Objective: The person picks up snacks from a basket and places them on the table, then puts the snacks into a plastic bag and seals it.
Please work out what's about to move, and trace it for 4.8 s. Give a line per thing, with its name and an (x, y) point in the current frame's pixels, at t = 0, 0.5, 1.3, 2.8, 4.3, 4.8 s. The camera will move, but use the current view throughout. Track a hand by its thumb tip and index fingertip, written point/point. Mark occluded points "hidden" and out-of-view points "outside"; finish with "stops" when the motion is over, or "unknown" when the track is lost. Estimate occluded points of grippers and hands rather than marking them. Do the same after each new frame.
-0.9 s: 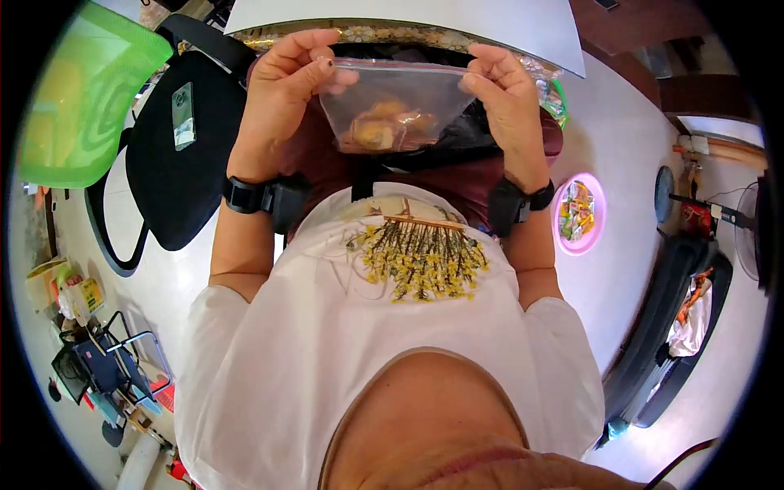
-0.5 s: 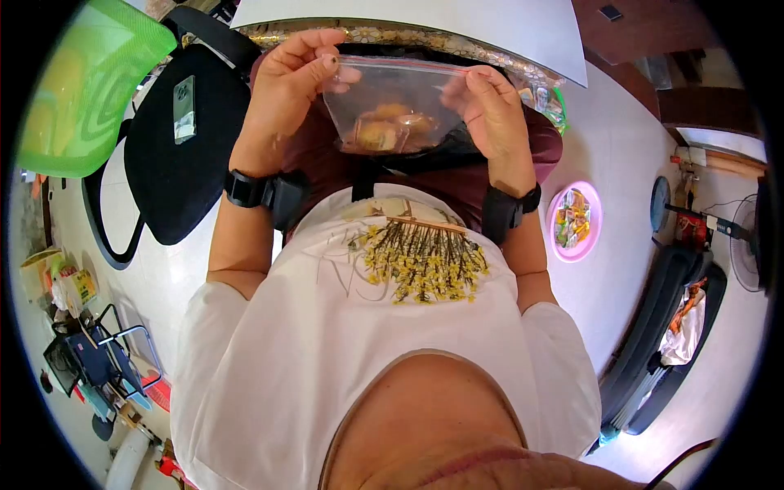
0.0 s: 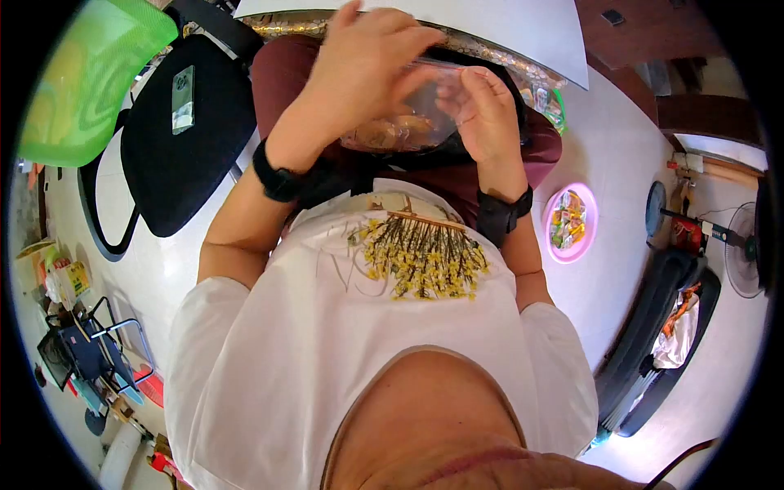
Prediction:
left hand: (425, 63)/(442, 33) (392, 63)/(411, 41) (345, 47)/(345, 52) (371, 50)/(382, 52) unknown
right hand: (470, 72)/(459, 70) (473, 77)/(461, 75) (486, 71)/(466, 72) (425, 64)/(430, 62) (482, 70)/(482, 73) (464, 64)/(458, 59)

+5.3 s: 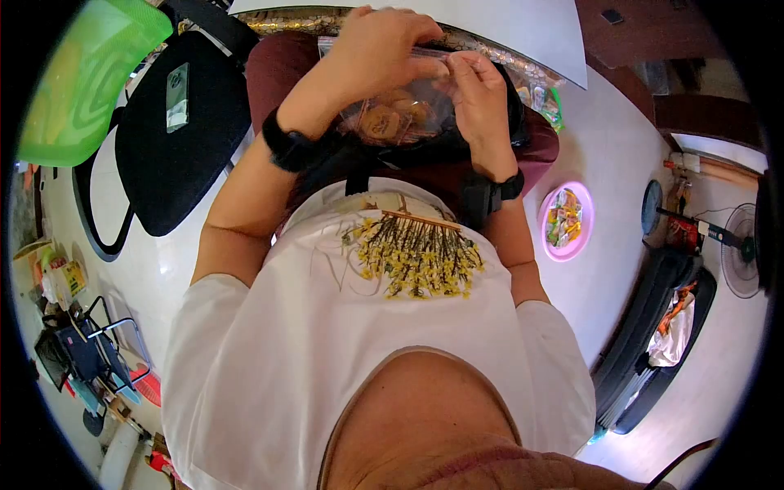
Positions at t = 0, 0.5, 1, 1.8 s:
left hand: (435, 51)/(434, 31) (379, 51)/(374, 52) (334, 41)/(332, 46) (357, 36)/(362, 43)
right hand: (454, 56)/(444, 55) (464, 63)/(455, 61) (470, 62)/(459, 60) (414, 69)/(420, 57)

